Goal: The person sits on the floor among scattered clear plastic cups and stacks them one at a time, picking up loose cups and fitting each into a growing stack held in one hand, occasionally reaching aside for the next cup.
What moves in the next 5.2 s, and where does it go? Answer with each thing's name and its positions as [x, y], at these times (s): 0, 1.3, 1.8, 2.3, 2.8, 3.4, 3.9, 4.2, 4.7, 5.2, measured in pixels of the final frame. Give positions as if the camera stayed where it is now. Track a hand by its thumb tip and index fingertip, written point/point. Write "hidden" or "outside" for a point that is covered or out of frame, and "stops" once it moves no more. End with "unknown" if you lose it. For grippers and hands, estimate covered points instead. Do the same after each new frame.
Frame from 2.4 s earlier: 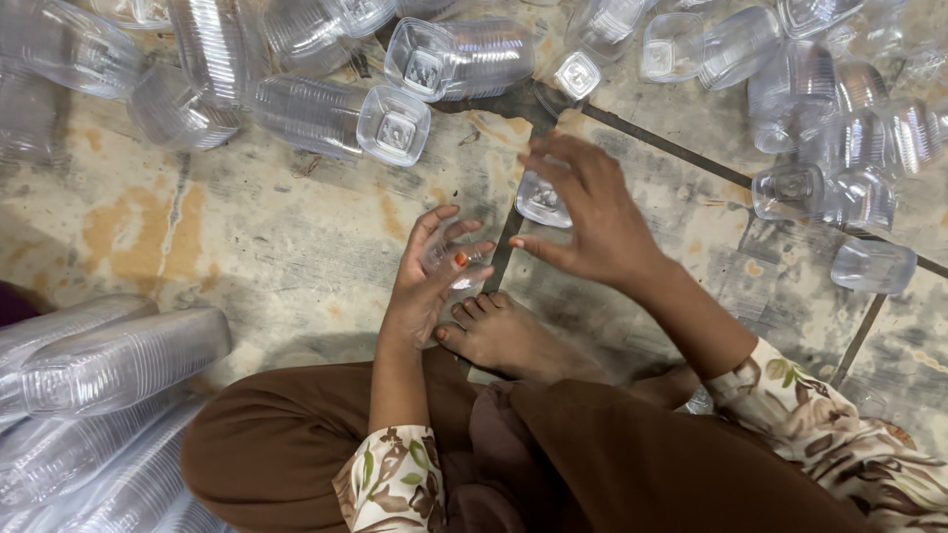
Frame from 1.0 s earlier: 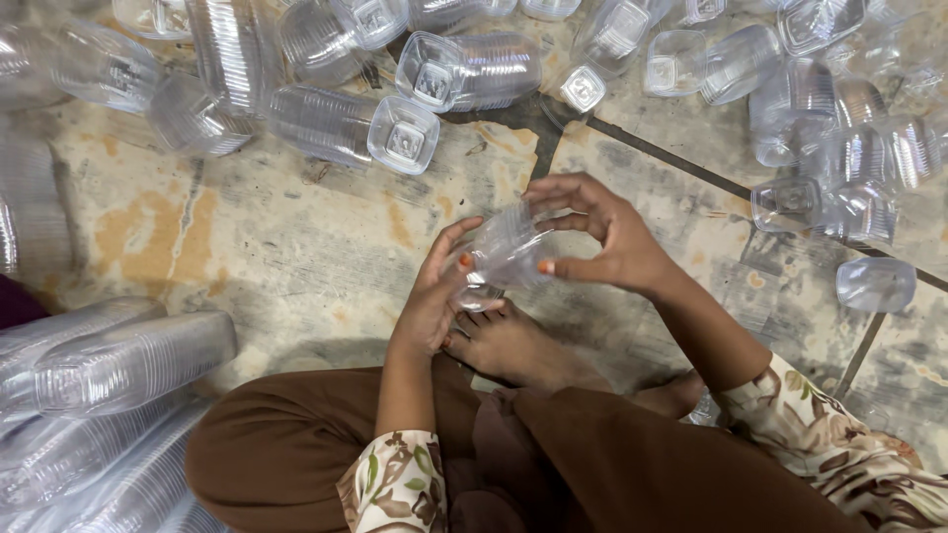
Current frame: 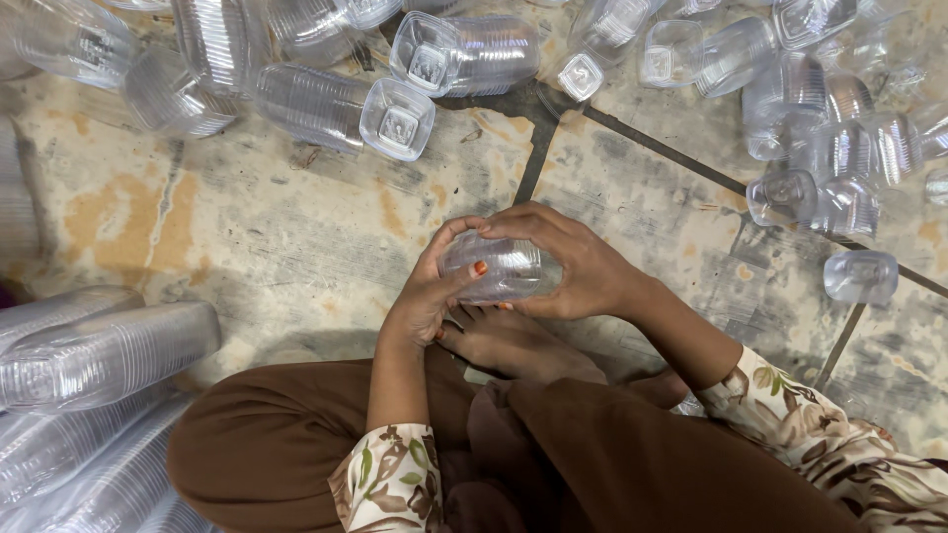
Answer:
growing stack of clear plastic cups: [471, 266] [459, 264] [452, 253] [475, 274] [472, 268] [458, 260] [466, 260] [461, 260] [470, 265] [475, 273]
clear plastic cup: [523, 268] [525, 270] [508, 272] [524, 265] [528, 239] [521, 259] [533, 244] [525, 262] [549, 212] [539, 223]
left hand: [487, 267]/[481, 223] [472, 272]/[468, 223] [450, 247]/[444, 210] [486, 289]/[483, 226] [481, 267]/[479, 226] [461, 241]/[471, 210] [463, 249]/[472, 216] [459, 242]/[466, 210] [478, 265]/[479, 221] [478, 260]/[474, 228]
right hand: [512, 309]/[486, 232] [515, 307]/[491, 235] [499, 317]/[482, 240] [510, 294]/[501, 221] [521, 284]/[518, 197] [512, 301]/[499, 209] [523, 288]/[528, 192] [509, 294]/[518, 202] [543, 254]/[556, 147] [533, 266]/[542, 161]

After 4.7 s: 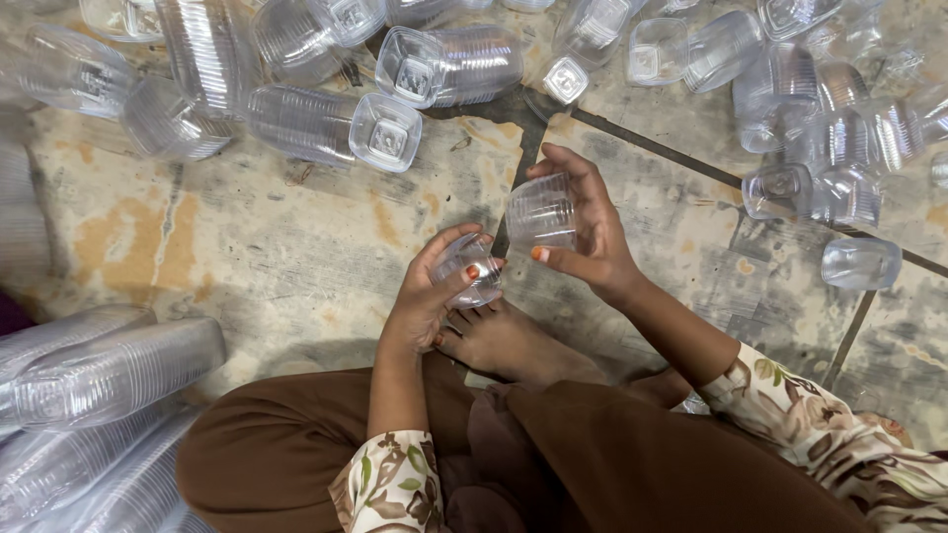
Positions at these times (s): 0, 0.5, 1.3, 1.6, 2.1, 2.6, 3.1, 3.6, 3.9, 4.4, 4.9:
growing stack of clear plastic cups: [468, 271] [473, 279] [492, 290] [495, 292] [494, 291] [492, 295] [492, 296] [474, 289] [465, 285] [475, 295] [487, 306]
clear plastic cup: [542, 215] [533, 226] [517, 279] hidden hidden hidden hidden hidden hidden hidden hidden
small clear plastic cup: [560, 84] [560, 84] [560, 84] [560, 84] [560, 84] [560, 84] [560, 84] [560, 84] [551, 90] [510, 241] [519, 280]
left hand: [475, 270]/[476, 227] [475, 265]/[471, 234] [478, 271]/[489, 247] [479, 272]/[495, 249] [477, 273]/[494, 255] [480, 273]/[496, 256] [481, 276]/[490, 251] [466, 262]/[481, 244] [449, 258]/[469, 237] [464, 252]/[480, 237] [478, 275]/[488, 264]
right hand: [538, 257]/[545, 150] [528, 269]/[533, 164] [509, 331]/[481, 250] [511, 332]/[484, 251] [515, 331]/[483, 252] [513, 337]/[478, 258] [513, 342]/[475, 262] [492, 220]/[510, 114] [519, 114]/[585, 37] [530, 282]/[493, 188] [541, 322]/[471, 224]

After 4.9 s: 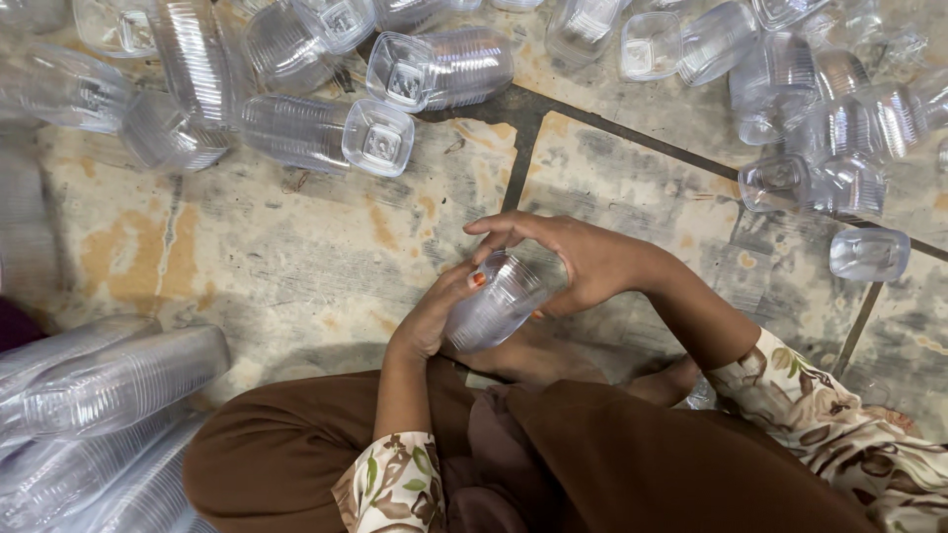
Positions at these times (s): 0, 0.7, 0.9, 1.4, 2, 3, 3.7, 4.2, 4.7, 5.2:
growing stack of clear plastic cups: [487, 306] [487, 299] [480, 297] [476, 298] [452, 278] [484, 314] [486, 307] stops
clear square plastic cup: [378, 138] [378, 138] [378, 138] [378, 138] [373, 136] [511, 235] [513, 272] hidden hidden hidden
left hand: [478, 275]/[489, 263] [466, 268]/[490, 247] [455, 266]/[482, 233] [450, 268]/[477, 253] [425, 244]/[446, 229] [466, 255]/[493, 257] [461, 268]/[484, 269] [461, 270]/[481, 265] stops
right hand: [541, 321]/[467, 225] [529, 321]/[461, 243] [507, 321]/[459, 248] [507, 333]/[448, 250] [369, 194]/[357, 156] [532, 268]/[510, 191] [524, 319]/[481, 246] stops

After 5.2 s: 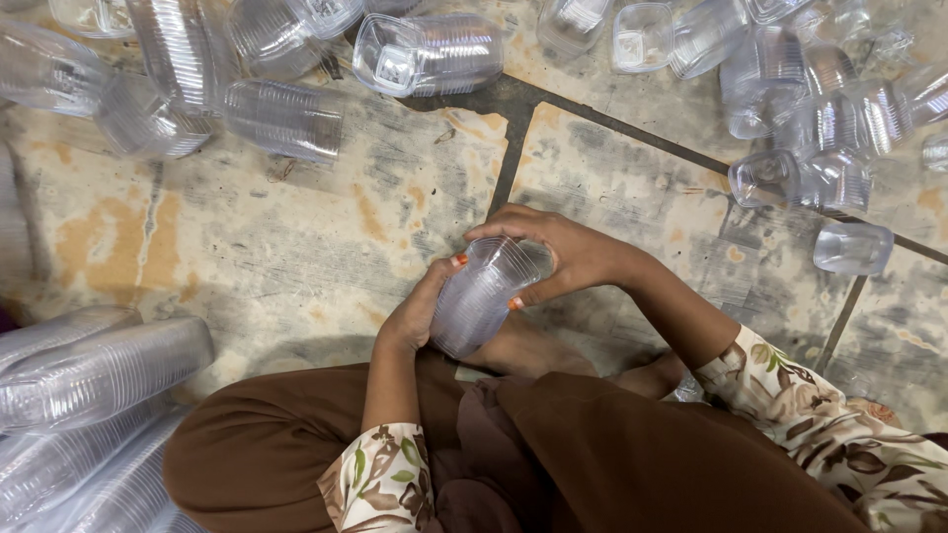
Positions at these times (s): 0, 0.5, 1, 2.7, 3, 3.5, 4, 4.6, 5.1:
growing stack of clear plastic cups: [480, 299] [480, 299] [482, 301] [454, 274] [460, 280] [468, 290] [472, 290] [475, 267] [472, 269]
short stack of clear plastic cups: [459, 53] [459, 53] [459, 53] hidden [537, 97] [538, 118] [530, 107] stops
left hand: [452, 256]/[466, 262] [456, 253]/[472, 258] [466, 252]/[475, 238] [423, 224]/[451, 208] [435, 231]/[464, 218] [447, 241]/[478, 228] [454, 250]/[465, 217] [469, 249]/[470, 215] [460, 260]/[465, 217]

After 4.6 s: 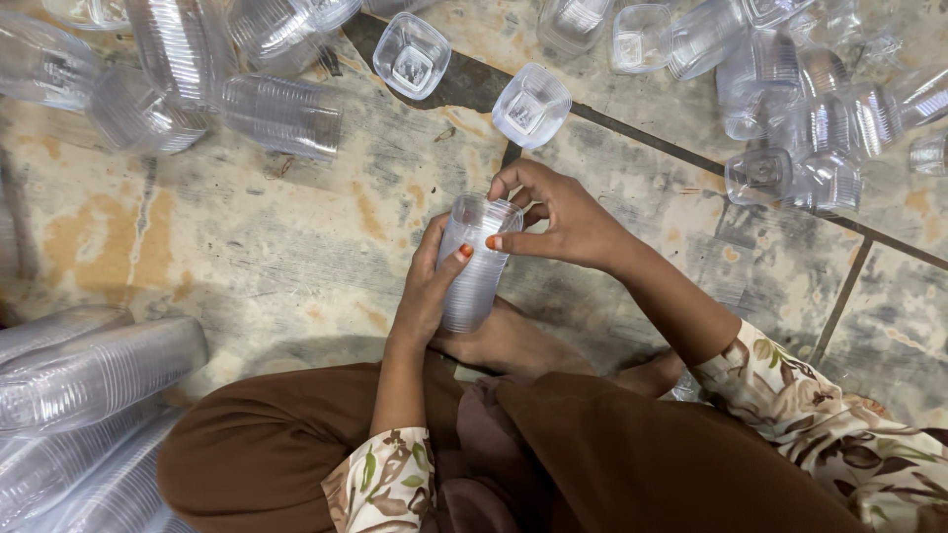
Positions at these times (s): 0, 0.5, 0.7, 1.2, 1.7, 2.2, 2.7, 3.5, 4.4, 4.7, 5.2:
left hand: [468, 248]/[469, 214] [460, 259]/[463, 216] [457, 263]/[463, 217] [457, 267]/[463, 221] [455, 269]/[459, 213] [455, 268]/[459, 214] [452, 258]/[453, 203] [447, 248]/[441, 199] [443, 247]/[439, 201] stops
right hand: [497, 247]/[493, 198] [489, 260]/[488, 208] [487, 262]/[486, 201] [491, 261]/[489, 190] [501, 230]/[494, 191] [500, 230]/[493, 189] [496, 239]/[490, 192] [475, 256]/[479, 190] [469, 260]/[470, 203] [469, 260]/[470, 205] [498, 163]/[525, 83]

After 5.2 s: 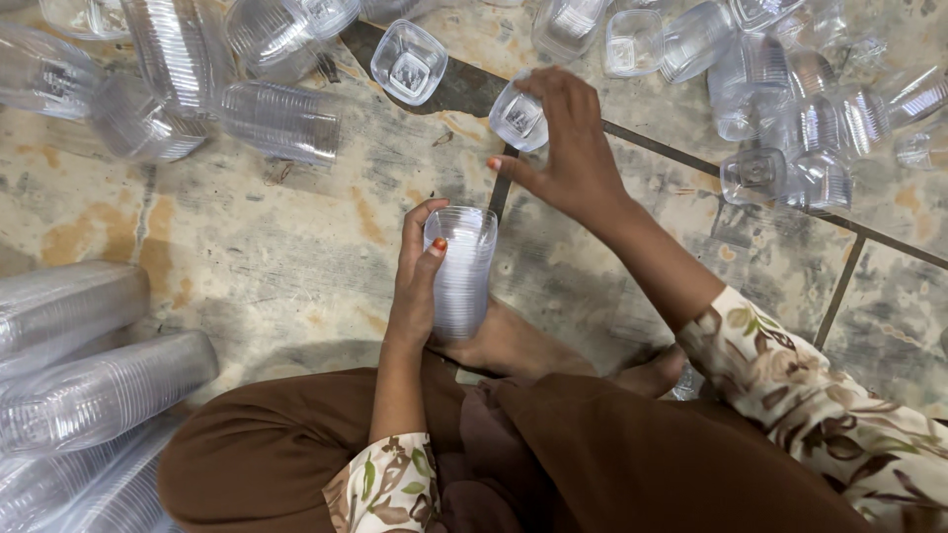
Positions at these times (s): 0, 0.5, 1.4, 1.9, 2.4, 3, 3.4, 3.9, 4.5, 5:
growing stack of clear plastic cups: [459, 272] [465, 275] [480, 281] stops
short stack of clear plastic cups: [520, 114] [531, 114] [527, 110] [527, 110] [530, 119] [500, 181] [487, 179] [483, 192] stops
left hand: [443, 244]/[444, 204] [454, 245]/[453, 200] [486, 268]/[470, 206] [488, 267]/[477, 214] [475, 256]/[471, 208] [469, 259]/[462, 205] [469, 252]/[462, 203] [472, 255]/[461, 206] [475, 263]/[472, 226] [465, 269]/[470, 226]
right hand: [495, 167]/[521, 88] [536, 152]/[565, 74] [506, 287]/[474, 184] [508, 277]/[483, 198] [513, 156]/[555, 70] [512, 214]/[511, 137] [520, 197]/[515, 133] [504, 252]/[481, 172] [503, 264]/[475, 197] [490, 222]/[483, 157]

